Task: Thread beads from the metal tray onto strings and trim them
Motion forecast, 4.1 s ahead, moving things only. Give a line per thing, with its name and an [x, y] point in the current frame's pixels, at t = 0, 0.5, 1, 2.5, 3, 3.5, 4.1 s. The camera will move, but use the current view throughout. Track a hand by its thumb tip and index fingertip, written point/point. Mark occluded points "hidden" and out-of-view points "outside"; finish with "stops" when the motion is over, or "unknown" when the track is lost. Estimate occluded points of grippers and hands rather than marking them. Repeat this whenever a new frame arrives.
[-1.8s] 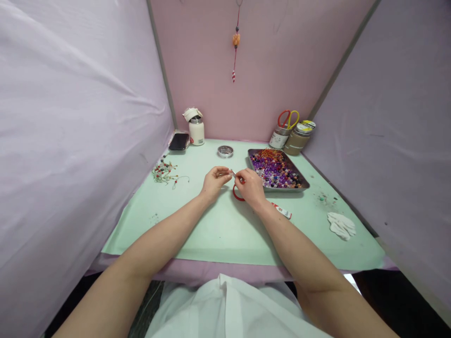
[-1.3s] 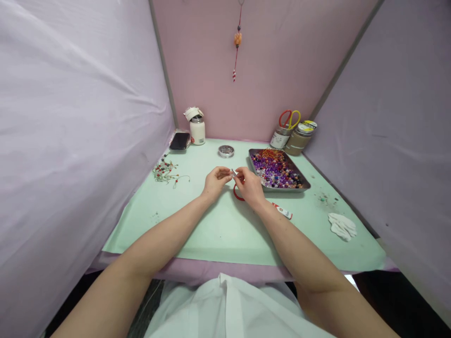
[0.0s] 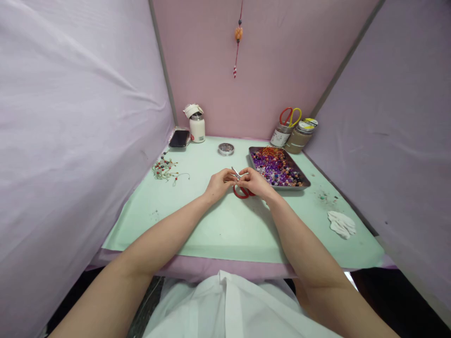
left hand: [235, 183]/[236, 175] [234, 182]/[234, 176] [233, 178]/[234, 178] [233, 176]/[234, 176] [231, 175]/[232, 176] [232, 174]/[230, 174] [237, 179]/[235, 179]
right hand: [236, 182]/[240, 175] [234, 181]/[236, 178] [234, 179]/[235, 178] [235, 177]/[237, 178] [231, 180]/[234, 181] [229, 181]/[233, 181] [235, 172]/[237, 175]

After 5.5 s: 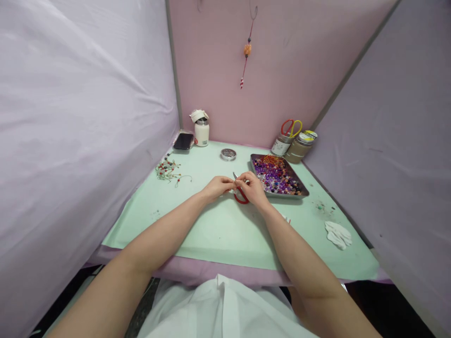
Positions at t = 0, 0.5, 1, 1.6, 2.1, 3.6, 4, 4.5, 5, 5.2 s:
left hand: [237, 187]/[237, 188] [234, 178]/[234, 180] [234, 179]/[231, 178] [236, 180]/[233, 180] [232, 180]/[234, 180] [235, 180]/[235, 179] [235, 176]/[234, 176] [230, 175]/[228, 177] [236, 174]/[233, 178] [238, 178]/[234, 181]
right hand: [237, 181]/[237, 183] [237, 179]/[237, 182] [235, 182]/[236, 186] [239, 179]/[235, 176] [234, 183]/[238, 180] [236, 182]/[237, 183] [238, 177]/[240, 180] [240, 178]/[242, 182] [242, 178]/[247, 178] [241, 177]/[246, 178]

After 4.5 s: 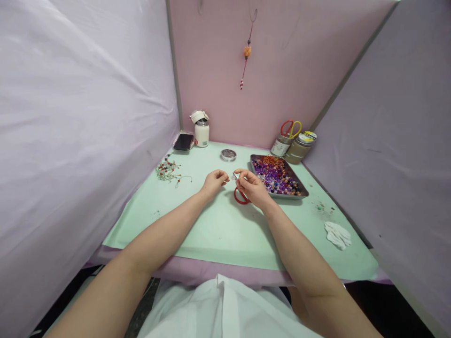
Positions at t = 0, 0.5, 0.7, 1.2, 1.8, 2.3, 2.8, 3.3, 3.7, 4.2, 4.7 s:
left hand: [230, 175]/[228, 178] [236, 175]/[233, 179] [238, 178]/[234, 181] [237, 179]/[233, 180] [238, 187]/[237, 190] [236, 180]/[236, 181] [235, 180]/[232, 179] [233, 180]/[229, 175] [232, 180]/[228, 176] [232, 179]/[231, 177] [233, 180]/[233, 179]
right hand: [240, 178]/[242, 182] [241, 178]/[247, 178] [241, 178]/[246, 179] [240, 177]/[244, 180] [237, 181]/[237, 184] [237, 180]/[237, 184] [236, 181]/[237, 185] [235, 182]/[233, 180] [233, 184]/[235, 183] stops

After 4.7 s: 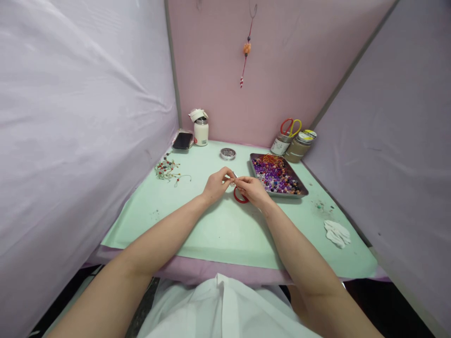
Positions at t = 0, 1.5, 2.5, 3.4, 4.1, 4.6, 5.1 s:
left hand: [233, 179]/[233, 178] [224, 185]/[230, 180] [237, 178]/[235, 181] [236, 180]/[235, 181] [234, 179]/[230, 179] stops
right hand: [234, 181]/[235, 183] [233, 181]/[236, 182] [240, 176]/[243, 177] [238, 179]/[236, 179] [235, 183]/[236, 186] [235, 181]/[235, 180] [234, 181]/[233, 182]

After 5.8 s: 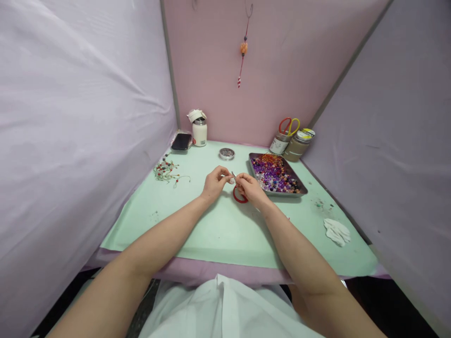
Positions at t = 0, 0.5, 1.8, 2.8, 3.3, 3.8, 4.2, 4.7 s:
red-handled scissors: [238, 189] [238, 189] [238, 189] [239, 178] [238, 177] [233, 180] stops
small beaded string piece: [232, 181] [228, 179] [234, 182] [218, 167] [211, 163] [220, 166] [224, 170] [223, 168]
left hand: [231, 177]/[228, 175] [224, 177]/[223, 173] [235, 179]/[236, 179] [219, 165]/[214, 163] [213, 160]/[208, 160] [222, 168]/[219, 164] [227, 172]/[223, 167] [226, 170]/[223, 168]

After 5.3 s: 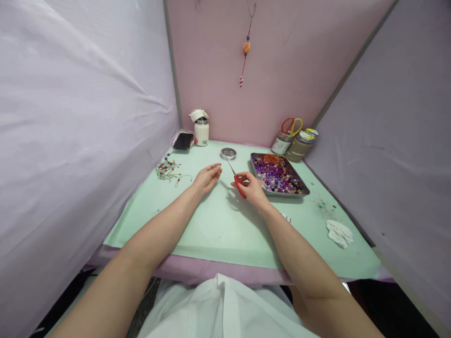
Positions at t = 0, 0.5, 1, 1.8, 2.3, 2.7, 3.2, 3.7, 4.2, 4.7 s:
small beaded string piece: [220, 168] [219, 165] [222, 167] [224, 170] [226, 169] [225, 170] [226, 170] [226, 173] [227, 176] [230, 181]
left hand: [220, 166]/[219, 164] [216, 164]/[216, 161] [221, 167]/[219, 164] [227, 171]/[223, 170] [226, 171]/[225, 167] [225, 170]/[225, 167] [224, 169]/[225, 168] [228, 173]/[226, 171] [230, 181]/[233, 174] [231, 186]/[235, 179]
right hand: [233, 182]/[237, 177] [230, 186]/[234, 178] [230, 187]/[233, 179] [234, 186]/[235, 182] [240, 183]/[241, 176] [243, 188]/[241, 183] [257, 171]/[251, 169] [309, 154]/[305, 151] [293, 167]/[289, 165] [284, 162]/[281, 161]

